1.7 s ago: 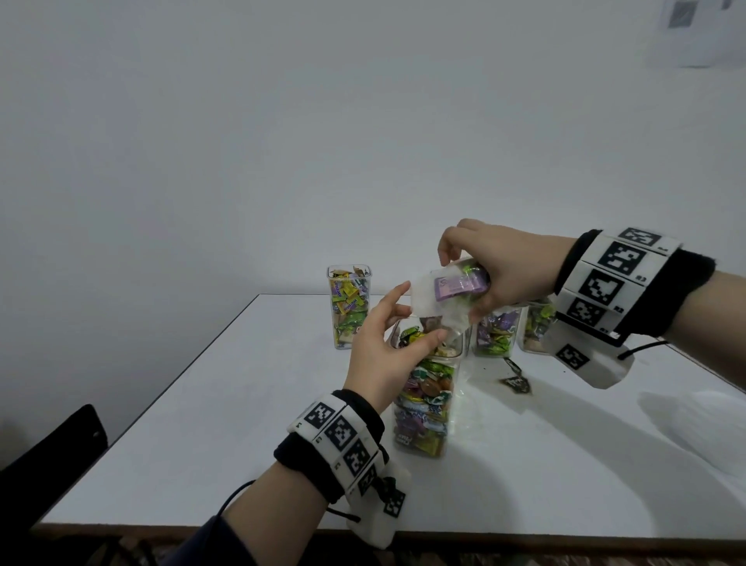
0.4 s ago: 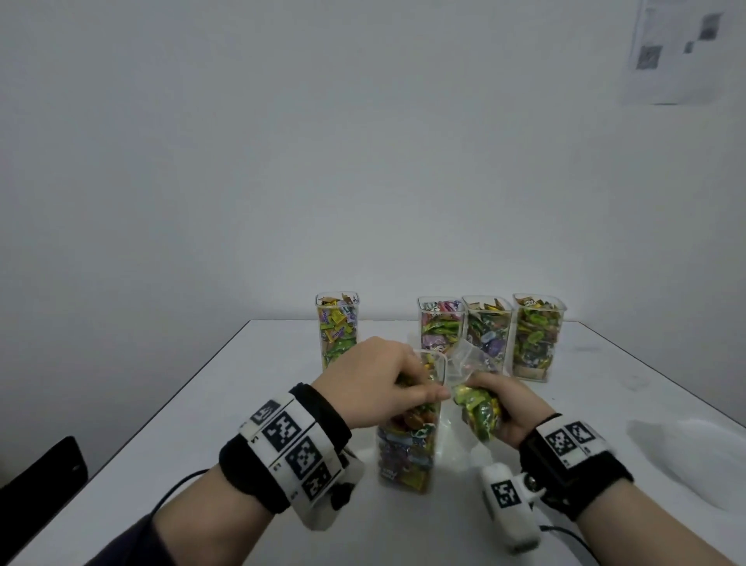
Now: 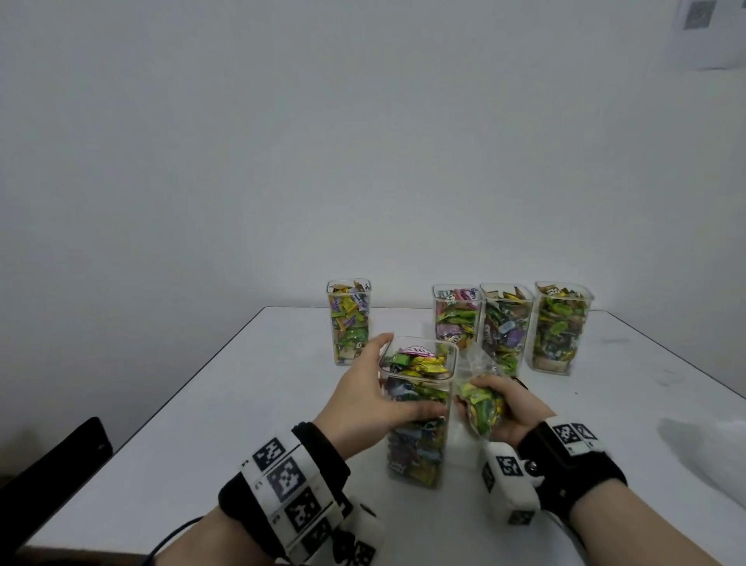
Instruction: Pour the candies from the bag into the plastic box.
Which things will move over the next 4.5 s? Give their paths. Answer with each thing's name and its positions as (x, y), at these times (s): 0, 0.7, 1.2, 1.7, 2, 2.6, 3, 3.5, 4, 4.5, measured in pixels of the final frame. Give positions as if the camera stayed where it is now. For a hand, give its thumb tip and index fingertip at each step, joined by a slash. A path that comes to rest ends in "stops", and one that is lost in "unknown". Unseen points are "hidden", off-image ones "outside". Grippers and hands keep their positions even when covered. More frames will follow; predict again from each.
clear plastic box of mixed candies: (417, 412) (387, 339) (407, 327) (405, 322) (401, 299) stops
clear plastic box of candies with pink wrappers: (456, 317) (456, 317) (456, 317) (456, 317) (456, 317) (458, 326) (461, 309) (436, 349) (422, 413) (418, 415)
small clear plastic candy bag: (480, 399) (474, 406) (473, 404) (474, 404) (471, 406) (470, 406) (474, 404) (496, 392) (505, 392) (507, 390)
left hand: (445, 415)/(398, 331) (402, 326)/(361, 291) (420, 317)/(383, 285) (415, 312)/(378, 282) (425, 295)/(381, 254) (476, 318)/(457, 279) (480, 303)/(454, 260) (461, 340)/(437, 283) (449, 415)/(433, 337) (422, 372)/(443, 357)
right hand: (465, 383)/(463, 385) (456, 390)/(446, 394) (456, 388)/(444, 397) (458, 390)/(444, 397) (457, 392)/(448, 396) (457, 389)/(448, 393) (460, 388)/(457, 392) (479, 377)/(483, 378) (495, 374)/(485, 373) (494, 373)/(484, 372)

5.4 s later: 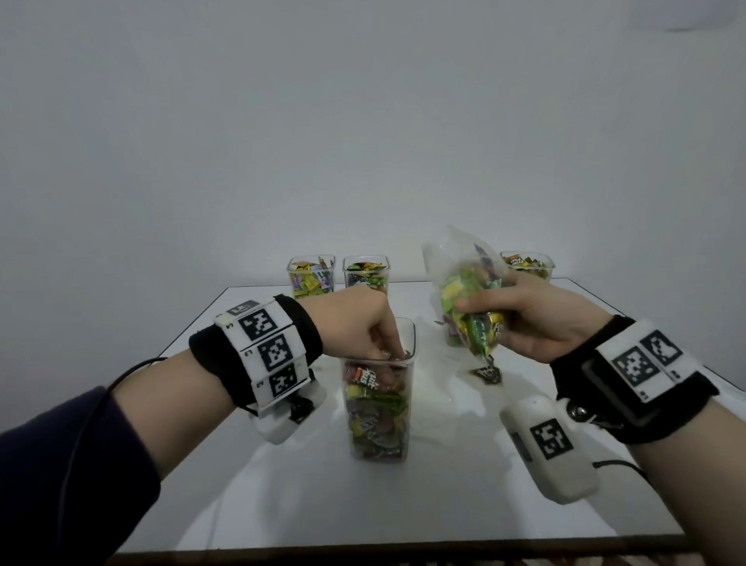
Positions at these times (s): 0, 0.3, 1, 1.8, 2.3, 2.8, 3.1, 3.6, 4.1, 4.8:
small clear plastic candy bag: (467, 294) (462, 305) (430, 307) (414, 302) (406, 294) (404, 291) (407, 283) (394, 280) (407, 255) (479, 311)
left hand: (397, 368)/(405, 357) (392, 322)/(395, 297) (401, 340)/(389, 288) (399, 346)/(388, 291) (407, 344)/(384, 277) (407, 345)/(380, 280) (404, 340)/(376, 278) (413, 332)/(386, 278) (410, 335)/(387, 296) (400, 346)/(406, 317)
right hand: (459, 309)/(446, 291) (445, 329)/(443, 290) (432, 328)/(410, 291) (417, 315)/(403, 289) (420, 298)/(382, 270) (401, 292)/(391, 263) (414, 285)/(399, 261) (387, 279)/(373, 255) (402, 244)/(390, 223) (476, 301)/(472, 294)

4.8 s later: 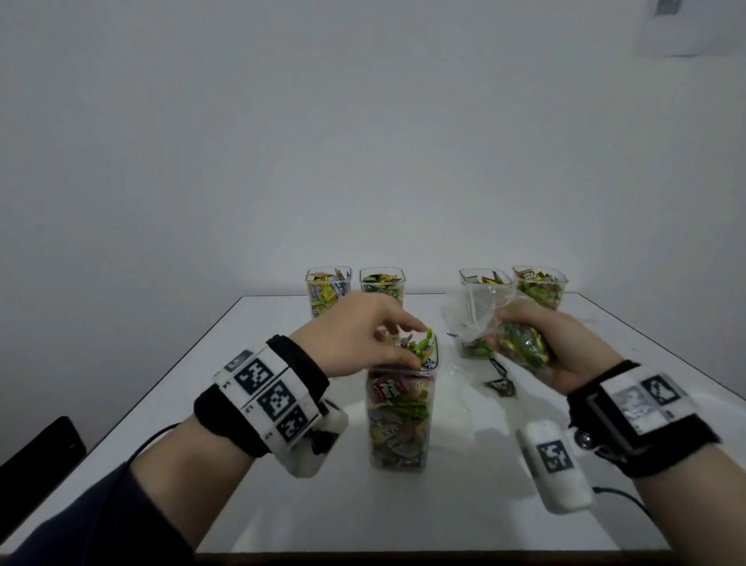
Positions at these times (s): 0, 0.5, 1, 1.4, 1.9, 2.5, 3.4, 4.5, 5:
clear plastic box of candies with pink wrappers: (401, 400) (407, 401) (408, 383) (418, 303) (436, 320) (446, 302) stops
clear plastic box of candies with purple and green wrappers: (485, 298) (485, 298) (485, 298) (485, 298) (485, 298) (485, 298) (491, 304) (467, 288) (423, 368)
small clear plastic candy bag: (498, 323) (482, 366) (487, 379) (494, 380) (502, 382) stops
left hand: (422, 356)/(427, 328) (409, 346)/(386, 293) (418, 388)/(389, 324) (437, 303)/(382, 262) (450, 315)/(398, 279) (448, 294)/(413, 278) (504, 276)/(480, 238) (478, 277)/(469, 232) (434, 361)/(441, 304)
right hand: (494, 313)/(491, 307) (470, 347)/(458, 352) (472, 364)/(465, 364) (483, 366)/(479, 362) (491, 370)/(484, 365) (491, 370)/(476, 366) (486, 368)/(472, 367) (494, 369)/(486, 371) (493, 370)/(484, 375)

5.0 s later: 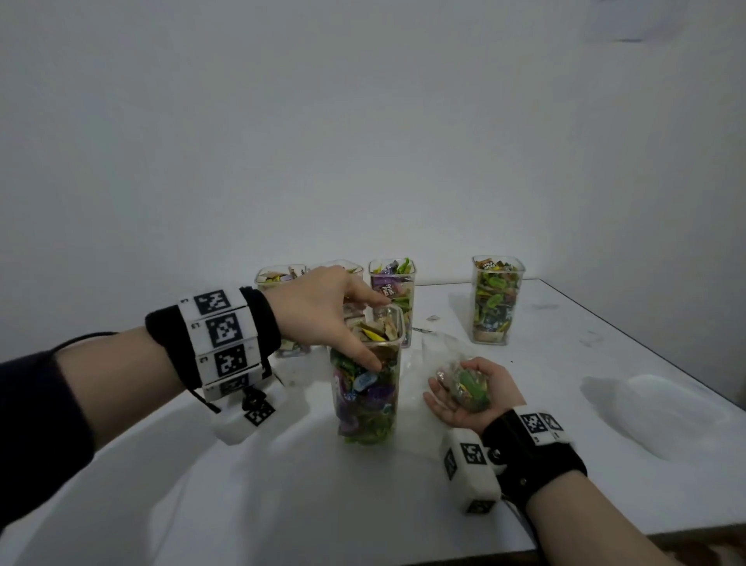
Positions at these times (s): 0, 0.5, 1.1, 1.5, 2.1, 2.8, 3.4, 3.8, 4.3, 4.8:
clear plastic box of candies with purple and green wrappers: (368, 376) (367, 398) (366, 399) (365, 400) (359, 405) (359, 405) (360, 407) (357, 408) (357, 407) (361, 404)
small clear plastic candy bag: (462, 379) (462, 380) (474, 373) (465, 352) (444, 286) (415, 311) (390, 298) (378, 295) (377, 292) (383, 291)
left hand: (382, 367)/(392, 303) (380, 392)/(393, 319) (361, 371)/(386, 364) (374, 396)/(368, 380) (375, 312)/(384, 280) (375, 321)/(379, 274) (370, 347)/(348, 267) (373, 364)/(345, 281) (373, 354)/(326, 277) (363, 335)/(340, 295)
right hand: (452, 367)/(443, 372) (452, 366)/(441, 371) (466, 354)/(454, 354) (462, 335)/(450, 334) (437, 278)/(442, 259) (442, 352)/(409, 308) (413, 300)/(403, 261) (400, 286)/(392, 256) (389, 282)/(379, 256) (395, 276)/(379, 250)

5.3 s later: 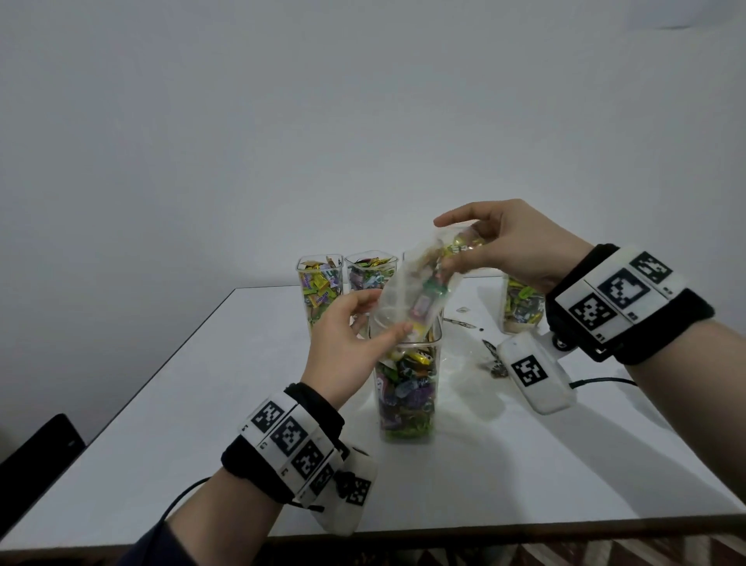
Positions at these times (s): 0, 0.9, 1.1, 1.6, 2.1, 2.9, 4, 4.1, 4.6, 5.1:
clear plastic box of candies with purple and green wrappers: (408, 378) (407, 377) (407, 377) (408, 375) (405, 377) (404, 375) (448, 345) (459, 335) (477, 300) (478, 295)
small clear plastic candy bag: (424, 281) (417, 278) (411, 272) (409, 266) (408, 252) (473, 280) (535, 333) (550, 333) (566, 334) (565, 333)
left hand: (412, 323)/(384, 291) (410, 318)/(388, 288) (406, 316)/(385, 285) (408, 321)/(385, 290) (413, 322)/(388, 284) (416, 364)/(379, 311) (458, 326)/(432, 291) (472, 315)/(446, 284) (490, 281)/(455, 271) (491, 293)/(453, 294)
right hand: (439, 267)/(432, 231) (434, 241)/(426, 235) (429, 255)/(428, 214) (418, 232)/(427, 230) (418, 238)/(417, 211) (499, 261)/(504, 265) (557, 325)/(562, 338) (569, 329)/(568, 341) (579, 332)/(584, 342) (574, 334)/(577, 343)

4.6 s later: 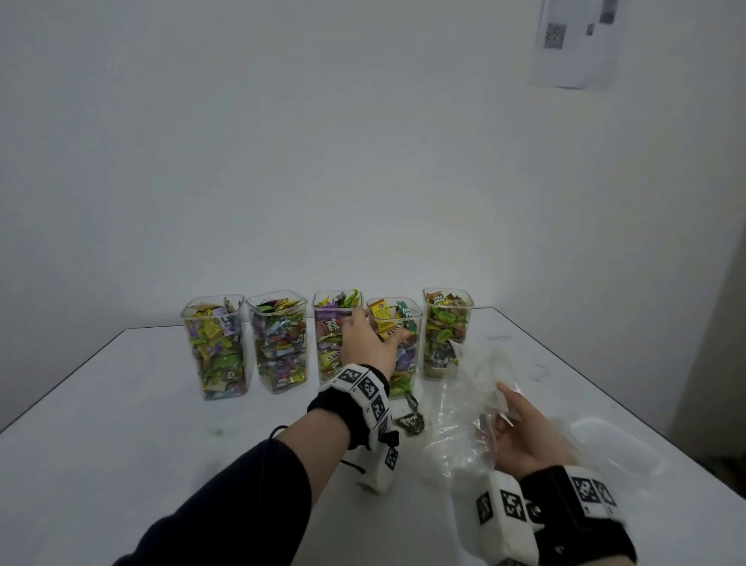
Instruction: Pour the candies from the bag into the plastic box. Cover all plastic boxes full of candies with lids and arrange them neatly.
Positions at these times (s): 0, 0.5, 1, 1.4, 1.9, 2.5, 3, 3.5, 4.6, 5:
small clear plastic candy bag: (484, 379) (482, 378) (500, 380) (490, 392) outside outside outside outside hidden hidden
empty clear plastic bag: (452, 441) (452, 441) (411, 381) (380, 391) outside outside outside outside hidden hidden
left hand: (405, 326)/(370, 314) (406, 339)/(369, 338) (409, 394)/(402, 399) (391, 368)/(384, 356) outside outside outside outside (440, 316)/(434, 289) (439, 318)/(433, 296)
right hand: (491, 383)/(495, 394) (486, 385)/(489, 396) (482, 389)/(481, 407) (501, 370)/(483, 370) outside outside outside outside (456, 318)/(473, 300) (452, 312)/(468, 303)

